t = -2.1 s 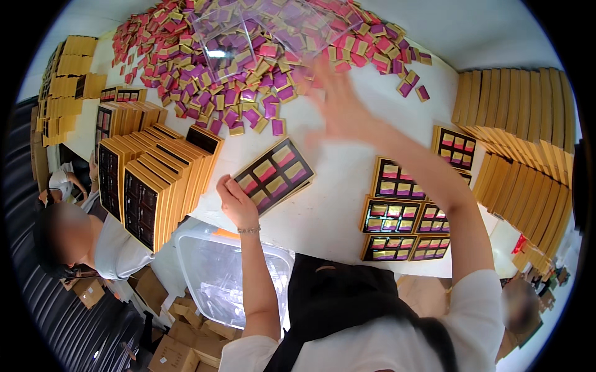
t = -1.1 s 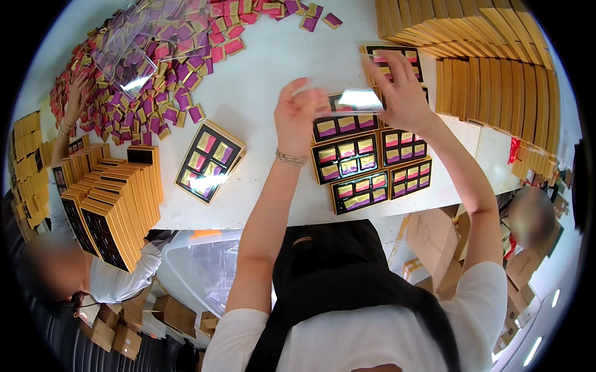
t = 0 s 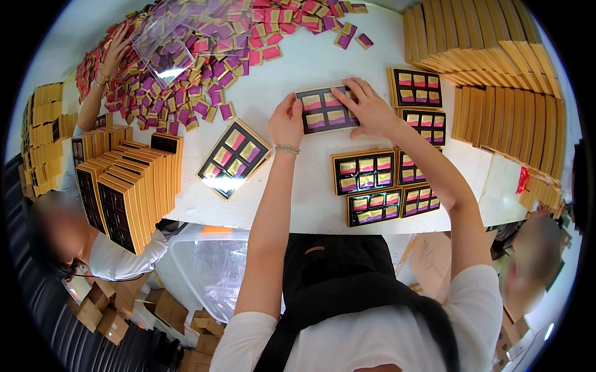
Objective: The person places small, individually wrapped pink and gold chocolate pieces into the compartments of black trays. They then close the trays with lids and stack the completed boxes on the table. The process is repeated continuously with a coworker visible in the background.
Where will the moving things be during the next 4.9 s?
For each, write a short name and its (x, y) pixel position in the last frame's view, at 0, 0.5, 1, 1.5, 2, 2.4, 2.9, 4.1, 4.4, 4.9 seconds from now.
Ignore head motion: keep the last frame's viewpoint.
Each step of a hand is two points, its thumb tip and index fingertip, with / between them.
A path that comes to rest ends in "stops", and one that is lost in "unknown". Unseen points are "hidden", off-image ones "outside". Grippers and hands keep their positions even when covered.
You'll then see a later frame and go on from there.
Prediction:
filled chocolate box: (328, 110) (319, 106) (225, 161) (223, 173) (223, 173) (223, 173) (223, 173) hidden hidden hidden
filled chocolate box: (364, 172) (364, 172) (364, 172) (364, 172) (363, 170) (339, 161) (332, 157) (223, 180) (222, 174) (210, 182)
clear plastic lid: (330, 109) (320, 106) (228, 162) (224, 162) (221, 162) (221, 162) (221, 162) hidden hidden hidden
clear plastic lid: hidden hidden (216, 23) (302, 107) (374, 162) (345, 158) (331, 155) (225, 179) (224, 174) (222, 175)
clear plastic lid: hidden hidden hidden hidden hidden hidden hidden hidden (222, 18) (297, 46)
left hand: (297, 101)/(292, 95) (306, 107)/(281, 92) (216, 176)/(186, 172) (277, 116)/(242, 80) (329, 178)/(323, 175) (306, 168)/(301, 161) (299, 159)/(295, 152) (205, 193)/(181, 188) (205, 191)/(177, 184) (223, 45)/(200, 61)
right hand: (354, 136)/(334, 91) (339, 130)/(325, 87) (215, 54)/(226, 14) (339, 120)/(314, 78) (387, 192)/(392, 151) (367, 186)/(357, 148) (352, 178)/(328, 144) (226, 167)/(208, 130) (226, 58)/(224, 47) (369, 105)/(372, 100)

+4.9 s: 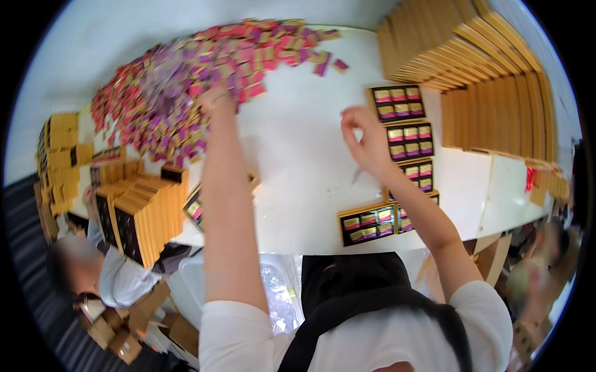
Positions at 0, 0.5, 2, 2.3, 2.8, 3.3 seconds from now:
filled chocolate box: (367, 225) (367, 225) (346, 223) stops
clear plastic lid: (283, 81) (360, 125) (353, 222) (349, 223) stops
left hand: (228, 81)/(209, 95) (308, 129)/(306, 128) (331, 242)/(336, 228) (318, 239)/(312, 225) (321, 228)/(313, 215) (321, 227)/(310, 215)
right hand: (348, 127)/(349, 123) (398, 176)/(399, 142) (360, 242)/(356, 208) (360, 241)/(351, 209) (349, 242)/(342, 208) (350, 240)/(340, 210)

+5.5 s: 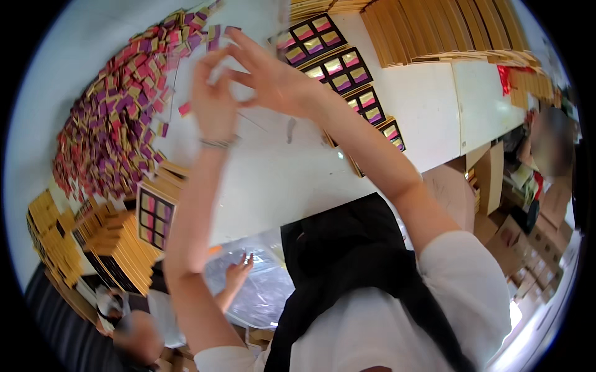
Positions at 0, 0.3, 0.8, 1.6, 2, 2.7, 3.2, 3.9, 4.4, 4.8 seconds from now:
filled chocolate box: (389, 139) (389, 139) (360, 158) (279, 193) (263, 180) (238, 192) (238, 192) (238, 192) (238, 192) hidden
filled chocolate box: (363, 108) (363, 108) (363, 108) (363, 108) (363, 108) (363, 108) (340, 130) (340, 128) (264, 189) (245, 188)
clear plastic lid: (253, 51) (388, 134) (362, 156) (280, 194) (262, 181) (246, 193) (246, 193) (246, 193) hidden hidden
clear plastic lid: hidden hidden hidden hidden (193, 58) (399, 91) (348, 130) (340, 129) (261, 192) (242, 190)
clear plastic lid: hidden hidden hidden hidden hidden (189, 95) hidden hidden hidden (177, 103)
left hand: (215, 67)/(209, 53) (329, 165)/(319, 156) (329, 171)/(323, 160) (267, 184)/(244, 182) (244, 176)/(222, 177) (298, 129)/(295, 120) (298, 142)/(295, 134) (311, 141)/(293, 136) (250, 197)/(226, 194) (245, 187)/(219, 189)
right hand: (267, 86)/(231, 37) (398, 158)/(396, 115) (385, 164)/(362, 147) (297, 180)/(276, 159) (194, 68)/(207, 58) (388, 136)/(384, 85) (362, 149)/(351, 106) (346, 155)/(329, 115) (292, 196)/(255, 173) (209, 110)/(173, 88)

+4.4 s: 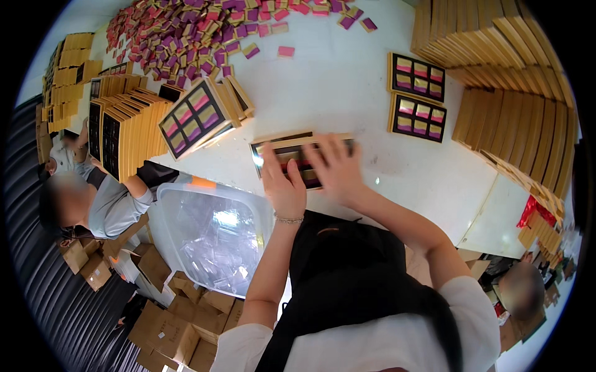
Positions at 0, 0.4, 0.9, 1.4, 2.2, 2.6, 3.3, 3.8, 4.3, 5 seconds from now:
filled chocolate box: (307, 163) (288, 150) (273, 146) (273, 146) (273, 146) (273, 146) hidden hidden hidden hidden
filled chocolate box: (417, 117) (417, 117) (418, 119) (377, 159) (372, 167) (272, 164) (267, 164) (277, 158) stops
filled chocolate box: (417, 76) (417, 76) (417, 76) (417, 76) (417, 76) (417, 76) (417, 76) (417, 76) (411, 80) (396, 107)
clear plastic lid: (307, 163) (288, 149) (279, 150) (279, 150) (279, 150) hidden hidden hidden hidden hidden
clear plastic lid: hidden (295, 39) (446, 177) (441, 199) (372, 168) (270, 168) (267, 164) (277, 158) stops
clear plastic lid: hidden hidden hidden hidden hidden hidden (222, 226) (373, 195) (425, 85) (394, 107)
left hand: (293, 160)/(274, 142) (290, 149)/(267, 133) (386, 116)/(384, 100) (337, 155)/(336, 141) (355, 159)/(346, 146) (238, 215)/(231, 214) (231, 231)/(225, 227) (361, 180)/(365, 172) (376, 61)/(372, 57) (372, 78)/(369, 79)
right hand: (322, 185)/(313, 145) (307, 66)/(294, 26) (446, 196)/(439, 175) (422, 210)/(442, 181) (380, 180)/(380, 149) (307, 168)/(282, 141) (301, 175)/(272, 144) (376, 224)/(377, 181) (412, 118)/(439, 76) (389, 138)/(410, 95)

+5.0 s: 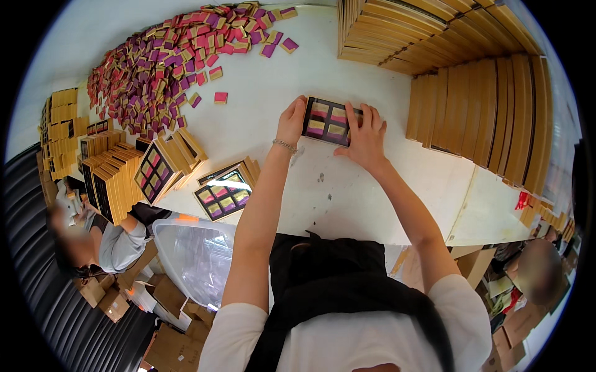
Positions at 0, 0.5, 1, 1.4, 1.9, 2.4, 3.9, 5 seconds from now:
filled chocolate box: (154, 173) (154, 173) (154, 173) (154, 173) (154, 173) (154, 173) (425, 121) (467, 102)
filled chocolate box: (332, 122) (338, 119) (225, 203) (252, 195) (403, 106) (410, 92) hidden hidden
clear plastic lid: (332, 122) (339, 118) (228, 200) (254, 194) (403, 105) (410, 92) hidden hidden
left hand: (301, 100)/(305, 99) (305, 109)/(301, 100) (213, 205)/(194, 203) (250, 198)/(256, 184) (400, 103)/(388, 88) (389, 89)/(372, 81) (370, 77)/(400, 88) (319, 125)/(328, 111)
right hand: (336, 153)/(346, 105) (330, 145)/(338, 103) (237, 223)/(222, 177) (260, 179)/(270, 170) (402, 146)/(399, 138) (410, 125)/(399, 111) (459, 145)/(426, 121) (378, 142)/(374, 134)

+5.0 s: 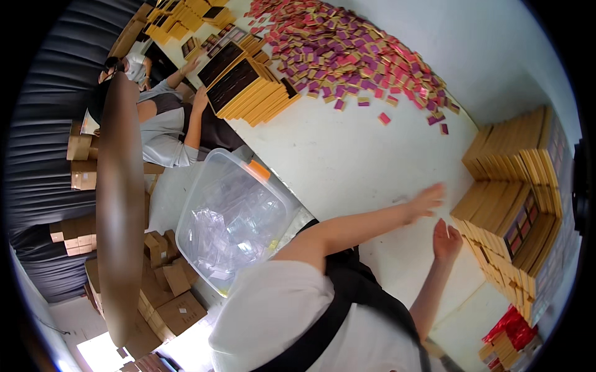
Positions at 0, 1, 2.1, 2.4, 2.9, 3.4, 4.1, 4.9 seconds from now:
stack of empty black trays: (250, 93) (285, 111) (414, 157) (403, 182) (388, 195) (374, 210) (344, 133) (365, 135)
stack of empty black trays: (226, 63) (226, 63) (226, 63) (226, 63) (226, 63) (226, 63) (226, 63) (275, 85)
left hand: (441, 189)/(441, 185) (277, 133)/(289, 129) (373, 118)/(394, 132) (361, 135)/(385, 144) (360, 156)/(378, 165) (342, 166)/(361, 177) (318, 115)/(331, 119) (259, 118)/(269, 117)
right hand: (455, 225)/(452, 219) (344, 139)/(339, 140) (456, 162)/(434, 154) (445, 195)/(427, 182) (421, 211)/(412, 198) (408, 222)/(405, 205) (364, 134)/(376, 132) (317, 73)/(313, 81)

